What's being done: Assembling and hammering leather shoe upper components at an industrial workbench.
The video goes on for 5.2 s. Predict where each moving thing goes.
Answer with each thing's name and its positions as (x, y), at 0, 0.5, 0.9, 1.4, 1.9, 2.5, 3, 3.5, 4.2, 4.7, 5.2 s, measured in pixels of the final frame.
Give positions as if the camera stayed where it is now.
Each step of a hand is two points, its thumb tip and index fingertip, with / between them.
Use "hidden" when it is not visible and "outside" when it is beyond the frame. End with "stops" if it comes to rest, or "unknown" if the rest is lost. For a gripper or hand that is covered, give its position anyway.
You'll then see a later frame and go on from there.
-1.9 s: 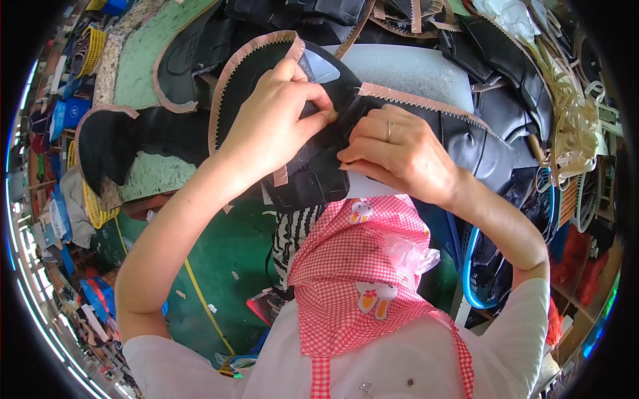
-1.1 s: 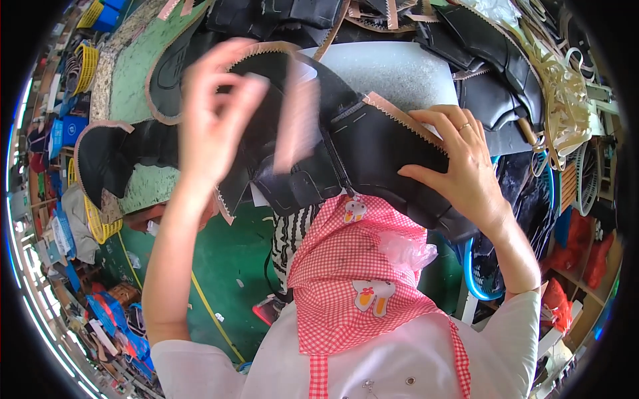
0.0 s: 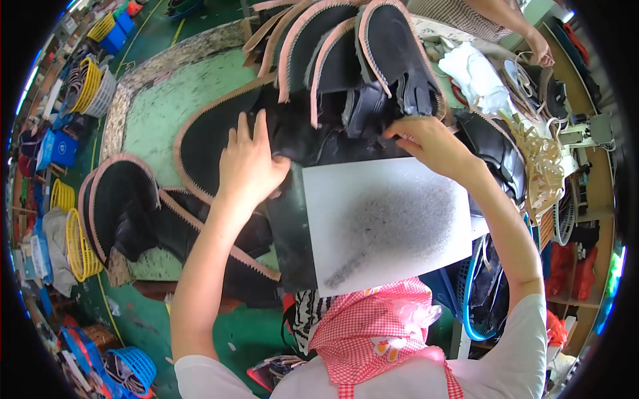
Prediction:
black leather vamp with tan trim: (220, 140) (172, 125) (347, 205) (334, 210) (340, 220) (336, 218) (330, 217) (329, 218) (341, 216) (332, 217) (330, 218)
black leather heel panel with tan trim: (494, 148) (494, 148) (494, 148) (494, 148) (494, 148) (494, 148) (494, 148) (494, 148) (481, 137) (437, 238) (427, 236)
small black zipper slider: hidden hidden hidden (427, 179) (427, 179) (415, 187) (393, 215) (377, 226) (389, 236) stops
left hand: (272, 154)/(257, 109) (142, 133)/(147, 127) (361, 280)/(373, 257) (369, 213)/(369, 201) (353, 225)/(361, 218) (365, 235)/(365, 224) (364, 232)/(366, 221) (362, 230)/(365, 219) (371, 233)/(372, 221) (364, 241)/(371, 225) (363, 238)/(368, 224)
right hand: (400, 137)/(391, 130) (393, 140)/(391, 133) (430, 179)/(431, 174) (400, 211)/(392, 216) (379, 250)/(382, 239) (414, 195)/(416, 182) (390, 223)/(391, 212) (381, 227)/(386, 221) (484, 140)/(498, 113) (435, 239)/(439, 220) (422, 237)/(426, 218)

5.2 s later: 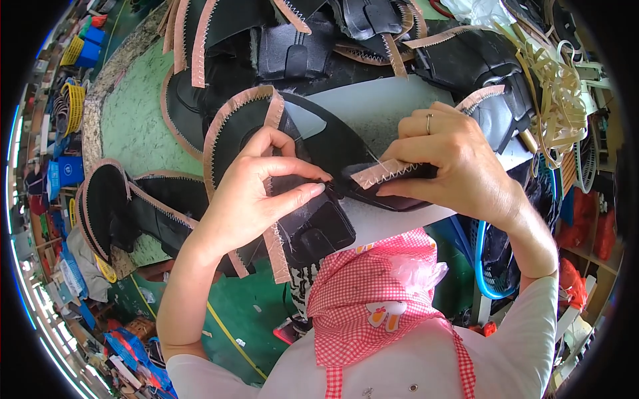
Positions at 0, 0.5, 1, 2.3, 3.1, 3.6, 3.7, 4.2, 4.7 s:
black leather vamp with tan trim: (280, 175) (279, 173) (280, 171) (278, 161) (148, 197) (102, 202) stops
black leather vamp with tan trim: (192, 107) (192, 107) (192, 107) (192, 107) (192, 107) (192, 107) (182, 95) (269, 147) (276, 147)
black leather heel panel with tan trim: (404, 185) (396, 182) (395, 184) (414, 171) (311, 232) (162, 238) stops
left hand: (314, 195)/(319, 176) (315, 194)/(311, 177) (320, 185)/(313, 172) (325, 162)/(314, 154) (96, 211)/(83, 192) (267, 88)/(213, 55) (244, 86)/(212, 59) (312, 249)/(305, 189) (332, 165)/(369, 130)
right hand: (393, 188)/(393, 161) (385, 185)/(387, 163) (386, 187)/(387, 165) (406, 242)/(395, 233) (289, 254)/(285, 206) (353, 65)/(347, 62) (346, 72)/(347, 65) (353, 72)/(355, 68) (343, 84)/(339, 81)

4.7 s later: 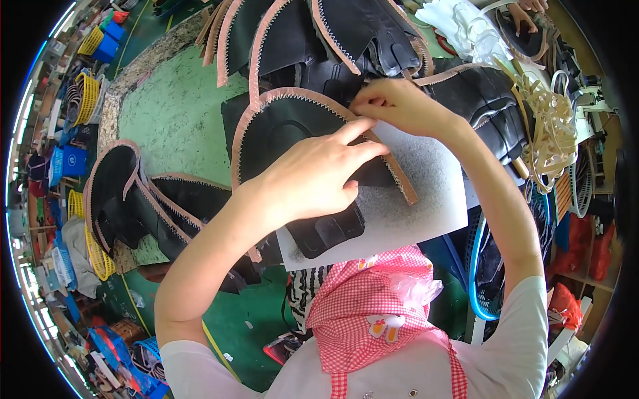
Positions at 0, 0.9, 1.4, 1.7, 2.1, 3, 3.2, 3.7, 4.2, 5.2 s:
black leather vamp with tan trim: (305, 160) (304, 149) (298, 135) (298, 135) (306, 149) (311, 167) (309, 168) (311, 173) (308, 168) (312, 167)
left hand: (348, 182)/(382, 153) (312, 230)/(311, 205) (312, 177)/(310, 167) (316, 184)/(310, 168) (310, 220)/(305, 209) (311, 249)/(309, 249) (318, 248)/(310, 243) (319, 253)/(307, 243) (317, 249)/(308, 239) (309, 243)/(323, 237)
right hand: (361, 113)/(358, 109) (344, 208)/(343, 192) (329, 147)/(336, 155) (331, 149)/(337, 157) (355, 210)/(344, 196) (347, 247)/(333, 215) (342, 245)/(332, 224) (350, 259)/(338, 240) (341, 243)/(334, 223) (369, 242)/(356, 223)

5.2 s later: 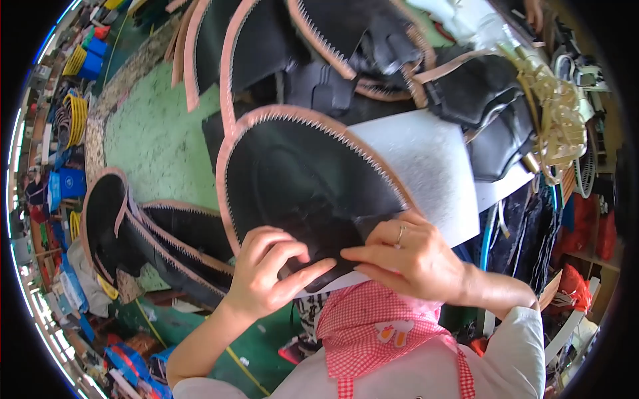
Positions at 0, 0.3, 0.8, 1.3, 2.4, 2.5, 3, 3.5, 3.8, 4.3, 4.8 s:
black leather vamp with tan trim: (305, 188) (300, 202) (312, 198) (296, 205) (305, 219) (305, 218) (301, 218) stops
small black zipper slider: hidden hidden hidden hidden (403, 151) (398, 144) (360, 217) (356, 211) (365, 224) (373, 202) (355, 222)
left hand: (310, 269)/(324, 264) (307, 286)/(335, 276) (299, 240)/(341, 223) (351, 221)/(382, 190) (336, 235)/(341, 219) (338, 233)/(340, 219) (337, 227)/(337, 219) (344, 226)/(341, 217) (336, 226)/(336, 218) (336, 230)/(336, 223) (340, 229)/(338, 217)
right hand: (374, 265)/(358, 249) (384, 112)/(375, 110) (336, 135)/(323, 133) (383, 118)/(371, 108) (412, 161)/(411, 143) (412, 160)/(411, 143) (371, 213)/(363, 215) (369, 216)/(356, 202) (381, 220)/(362, 193) (382, 209)/(373, 198) (365, 227)/(370, 217)

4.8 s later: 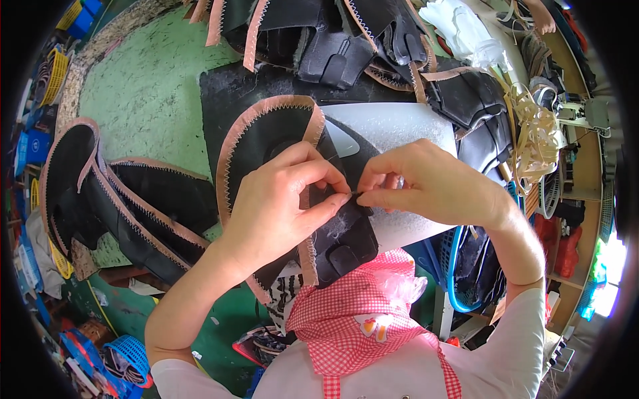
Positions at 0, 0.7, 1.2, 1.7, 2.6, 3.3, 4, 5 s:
black leather vamp with tan trim: (298, 188) (303, 184) (305, 186) (302, 189) (302, 189) (302, 191) (306, 190) (313, 186)
black leather heel panel with tan trim: (464, 98) (458, 93) (430, 202) (418, 196) (414, 193) (445, 170) (437, 192) (421, 211)
left hand: (339, 201)/(339, 188) (345, 199)/(342, 187) (341, 211)/(346, 192) (336, 212)/(344, 192) (341, 203)/(341, 187) (341, 190)/(336, 182) (345, 187)/(333, 174) (249, 174)/(225, 148)
right hand: (368, 200)/(370, 193) (460, 95)/(453, 60) (420, 201)/(430, 178) (408, 196)/(414, 177) (402, 194)/(406, 176) (387, 205)/(378, 190) (376, 224)/(381, 212) (426, 241)/(437, 210)

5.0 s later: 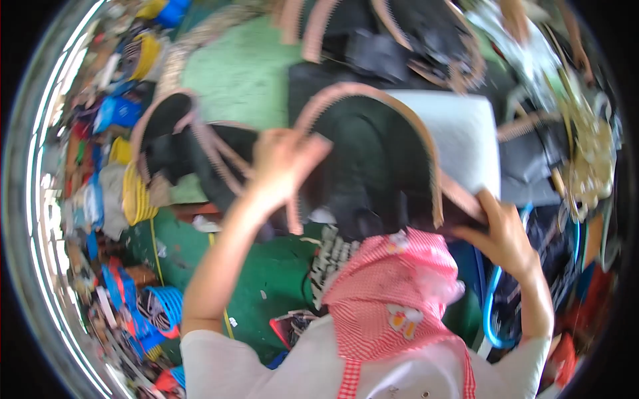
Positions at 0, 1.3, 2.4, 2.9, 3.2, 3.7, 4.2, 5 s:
black leather vamp with tan trim: (364, 160) (475, 238) outside hidden hidden hidden hidden hidden
black leather heel panel with tan trim: (461, 204) (441, 337) hidden hidden hidden hidden hidden hidden
wooden-handled hammer: hidden hidden hidden hidden (540, 162) (540, 162) (537, 144) (534, 98)
left hand: (318, 146)/(303, 125) (307, 243)/(351, 182) (550, 265)/(549, 260) (545, 203)/(540, 193) (356, 69)/(370, 79) (382, 115)/(380, 106) (413, 113)/(407, 104) (288, 87)/(282, 107)
right hand: (460, 233)/(473, 202) (458, 293)/(476, 174) unknown

